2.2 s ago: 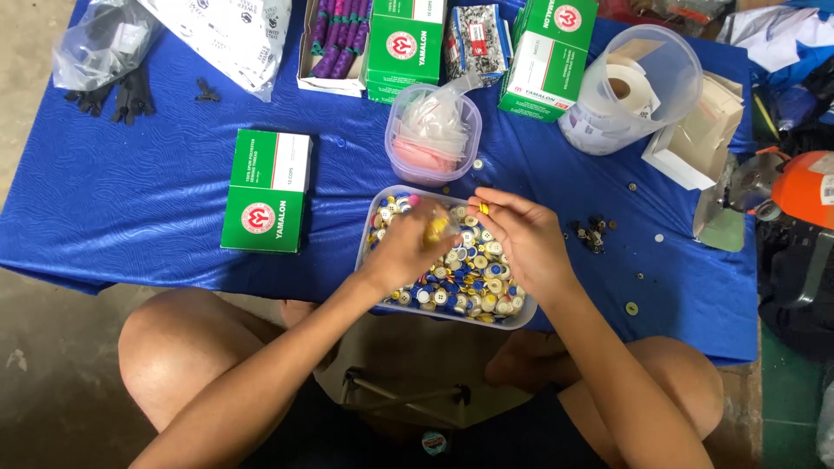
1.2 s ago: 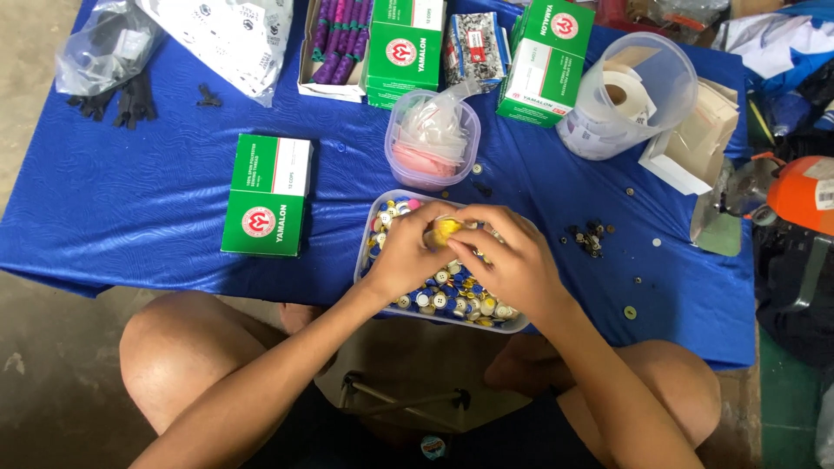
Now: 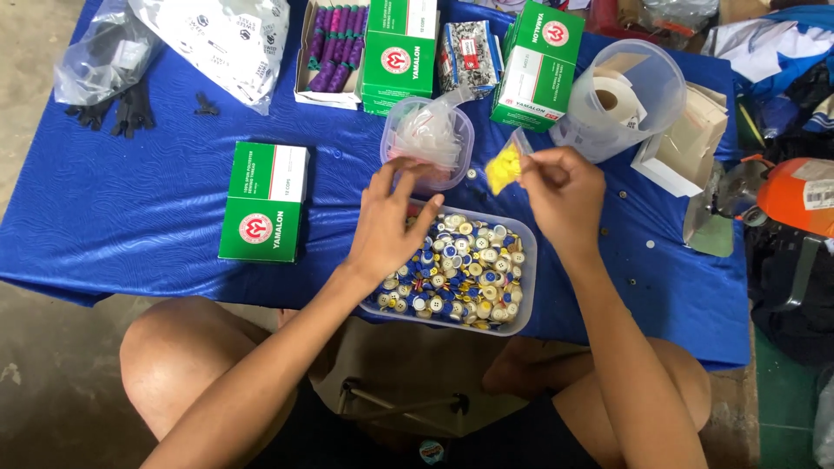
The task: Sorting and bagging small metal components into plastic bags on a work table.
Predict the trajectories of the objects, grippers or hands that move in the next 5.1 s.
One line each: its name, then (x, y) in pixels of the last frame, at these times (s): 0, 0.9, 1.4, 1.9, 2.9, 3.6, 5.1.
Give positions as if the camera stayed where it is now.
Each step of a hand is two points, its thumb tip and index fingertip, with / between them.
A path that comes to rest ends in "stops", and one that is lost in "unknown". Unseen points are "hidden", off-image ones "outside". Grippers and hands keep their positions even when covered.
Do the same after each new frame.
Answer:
small bag of yellow buttons: (506, 164) (469, 185) stops
bunch of clear plastic bags: (430, 130) (432, 129) (434, 127) (433, 130) (430, 140) (432, 136) (412, 121)
left hand: (438, 198)/(431, 168) (419, 176)/(426, 168) (422, 163)/(435, 155) (429, 181)/(445, 161) (436, 179)/(428, 179) (411, 147)/(412, 172) (390, 136)/(400, 153)
right hand: (522, 164)/(525, 159) (471, 191)/(471, 182) (485, 187)/(476, 182) (473, 193)/(475, 168) (490, 103)/(494, 101) (482, 79)/(466, 118) (435, 128)/(438, 133)

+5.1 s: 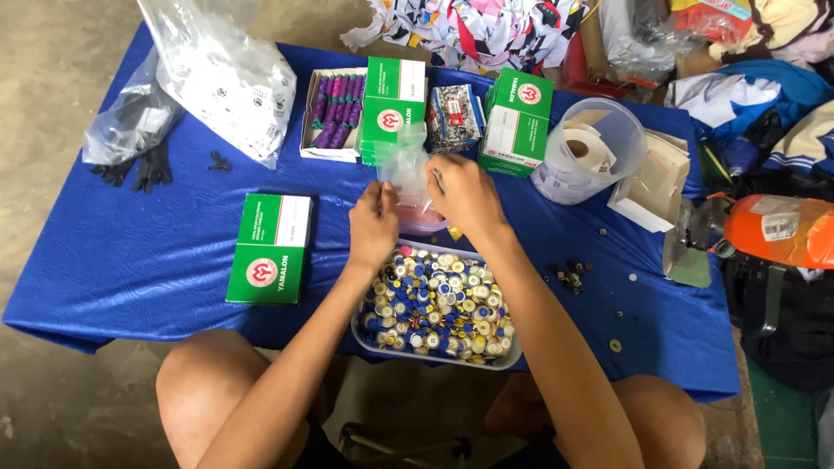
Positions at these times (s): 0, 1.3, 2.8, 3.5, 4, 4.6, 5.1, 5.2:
small clear zip bag: hidden (402, 174) (475, 242) (433, 266) (453, 276) (472, 246) (450, 282) (451, 280)
bunch of clear plastic bags: (408, 169) (410, 183) (424, 187) stops
left hand: (388, 183)/(397, 197) (385, 185)/(396, 202) (454, 246)/(450, 252) (440, 228)/(455, 256) (467, 273)/(468, 263) (450, 240)/(455, 245) (466, 252)/(474, 252) (472, 266)/(478, 268)
right hand: (428, 175)/(431, 179) (421, 196)/(415, 169) (514, 234)/(509, 234) (438, 308)/(439, 292) (471, 275)/(476, 272) (501, 260)/(494, 235) (476, 285)/(461, 269) (469, 279)/(453, 263)

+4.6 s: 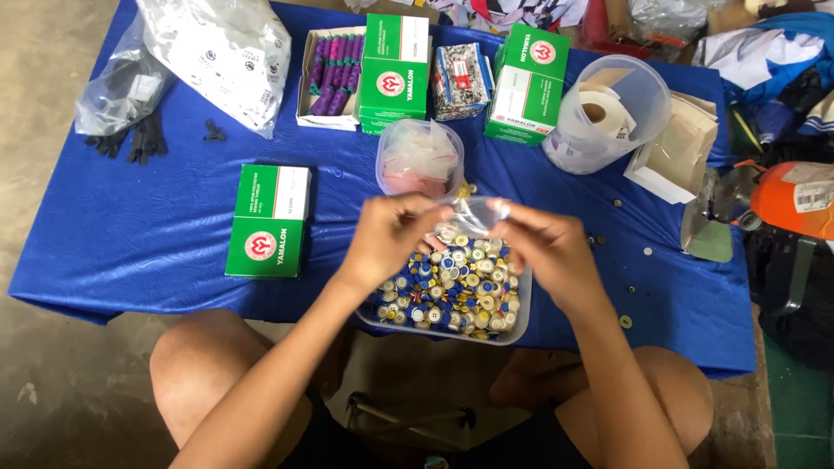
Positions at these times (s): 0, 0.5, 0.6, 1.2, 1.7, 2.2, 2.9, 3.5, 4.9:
small clear zip bag: (472, 218) (448, 256) (449, 253) (434, 249) (444, 250) (447, 253) (436, 255) (437, 255) (429, 239)
left hand: (448, 210)/(453, 217) (465, 223)/(474, 224) (471, 238)/(479, 241) (446, 255)/(444, 248) (456, 274)/(460, 237) (463, 273)/(470, 240) (428, 270)/(440, 246) (430, 261)/(445, 249) (465, 251)/(459, 249)
right hand: (504, 232)/(497, 206) (475, 258)/(460, 241) (469, 252)/(451, 236) (479, 270)/(477, 254) (478, 253)/(468, 237) (461, 252)/(462, 238) (460, 254)/(459, 252) (474, 260)/(472, 248) (465, 250)/(454, 234)

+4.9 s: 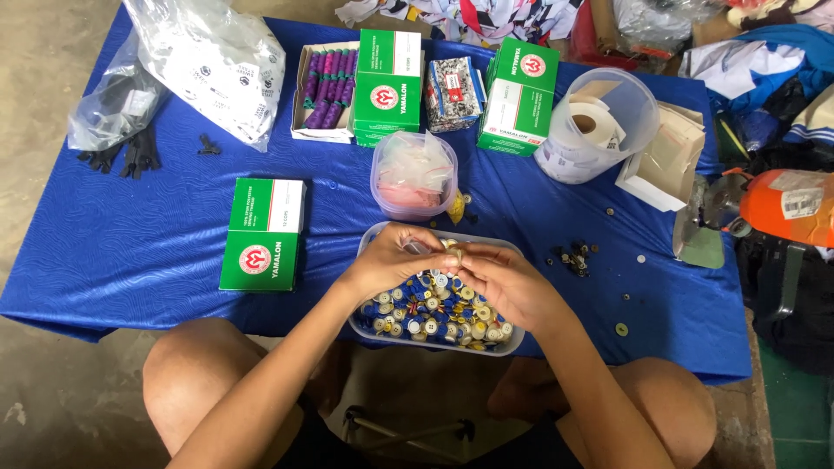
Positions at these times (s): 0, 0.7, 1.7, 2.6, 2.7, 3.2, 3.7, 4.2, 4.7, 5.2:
small clear zip bag: (424, 250) (424, 253) (444, 269) (449, 260) (451, 262) (440, 253) (434, 256) (439, 259) (432, 246) (435, 247)
left hand: (460, 262)/(454, 259) (454, 276)/(439, 254) (448, 287)/(454, 237) (473, 282)/(462, 215) (472, 280)/(461, 216) (464, 245)/(433, 222) (451, 265)/(447, 246) (454, 266)/(457, 256) (450, 246)/(456, 238) (457, 253)/(459, 229)
right hand: (460, 260)/(448, 244) (471, 248)/(464, 233) (452, 272)/(447, 256) (481, 245)/(460, 210) (473, 250)/(457, 206) (487, 235)/(478, 222) (464, 274)/(471, 258) (470, 255)/(467, 252) (471, 256)/(464, 245) (462, 256)/(457, 241)

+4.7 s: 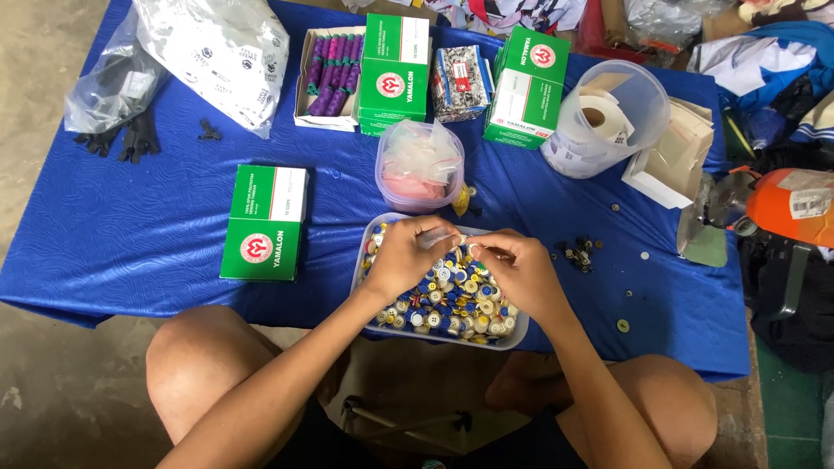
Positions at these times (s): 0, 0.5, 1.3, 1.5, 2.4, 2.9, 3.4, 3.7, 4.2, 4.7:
small clear zip bag: (438, 238) (442, 240) (445, 245) (446, 249) (451, 247) (448, 242) (448, 235) (444, 245) (441, 259) (438, 249)
white button: (472, 246) (464, 243) (461, 243) (462, 248) (465, 245) (451, 245) hidden hidden hidden hidden
left hand: (457, 239)/(463, 231) (463, 246)/(467, 222) (472, 263)/(461, 230) (474, 263)/(466, 238) (477, 252)/(487, 250) (469, 261)/(464, 249) (447, 252)/(446, 228) (448, 260)/(440, 252) (437, 266)/(442, 265) (447, 251)/(457, 244)
right hand: (478, 250)/(470, 239) (469, 250)/(464, 234) (469, 248)/(459, 240) (472, 248)/(462, 244) (476, 247)/(466, 230) (469, 249)/(466, 243) (482, 237)/(478, 238) (472, 262)/(468, 250) (478, 259)/(477, 255) (480, 264)/(468, 248)

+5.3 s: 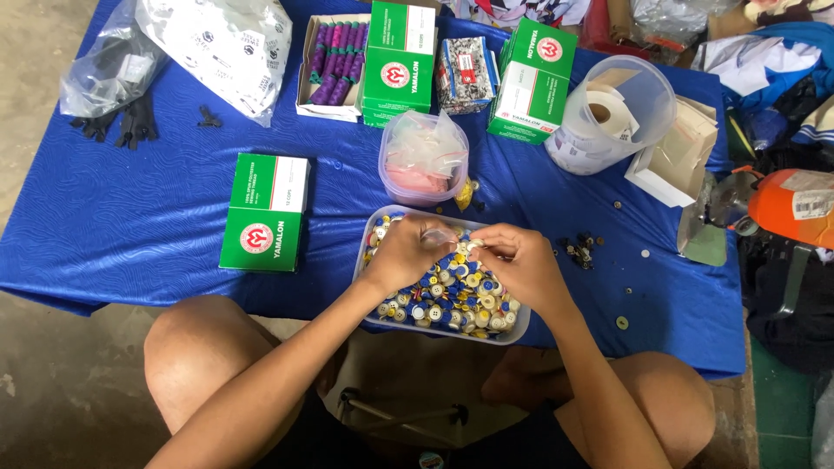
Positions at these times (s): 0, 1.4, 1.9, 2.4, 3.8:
white button: hidden hidden (462, 250) (480, 238) (467, 245)
left hand: (454, 243)/(462, 234) (437, 265)/(439, 256) (442, 259)/(444, 248) (462, 243)/(469, 232) (472, 258)/(464, 254)
right hand: (477, 255)/(471, 236) (469, 256)/(457, 246) (459, 253)/(456, 253) (472, 246)/(467, 234) (459, 249)/(450, 219)

